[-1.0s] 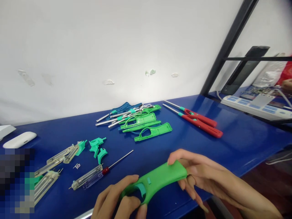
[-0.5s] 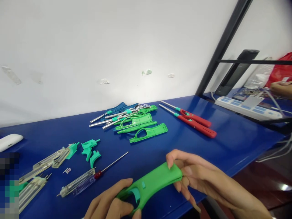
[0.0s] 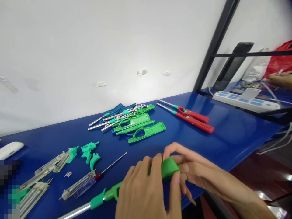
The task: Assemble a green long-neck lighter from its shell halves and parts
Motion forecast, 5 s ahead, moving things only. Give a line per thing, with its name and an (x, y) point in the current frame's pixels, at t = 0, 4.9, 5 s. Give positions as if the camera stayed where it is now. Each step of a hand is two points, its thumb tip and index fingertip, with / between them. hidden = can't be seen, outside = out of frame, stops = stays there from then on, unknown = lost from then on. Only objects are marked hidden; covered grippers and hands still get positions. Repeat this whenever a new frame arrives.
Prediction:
green long-neck lighter: (132, 184) (134, 192) (135, 191)
left hand: (167, 173)/(164, 159) (145, 184)/(151, 175) (148, 183)/(152, 174)
right hand: (176, 168)/(165, 161) (163, 186)/(159, 174) (162, 187)/(156, 172)

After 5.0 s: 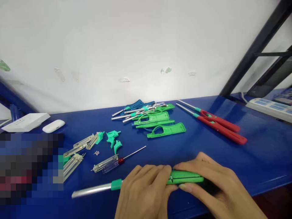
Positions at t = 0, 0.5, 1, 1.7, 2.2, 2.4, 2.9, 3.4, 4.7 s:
green long-neck lighter: (153, 181) (155, 180) (154, 174) (154, 172) (153, 174) (152, 174) (152, 175) (162, 170) (163, 182)
left hand: (168, 177)/(172, 170) (173, 178)/(178, 180) (148, 173)/(147, 165) (148, 175)/(153, 164) (143, 177)/(149, 169) (144, 178)/(149, 169) (150, 177)/(151, 165) (130, 178)/(137, 168) (131, 186)/(144, 174)
right hand: (180, 184)/(173, 169) (182, 186)/(175, 176) (183, 179)/(177, 169) (183, 175)/(180, 163) (187, 180)/(179, 165) (187, 178)/(179, 167) (186, 169)/(181, 165) (186, 161)/(184, 155) (186, 182)/(183, 165)

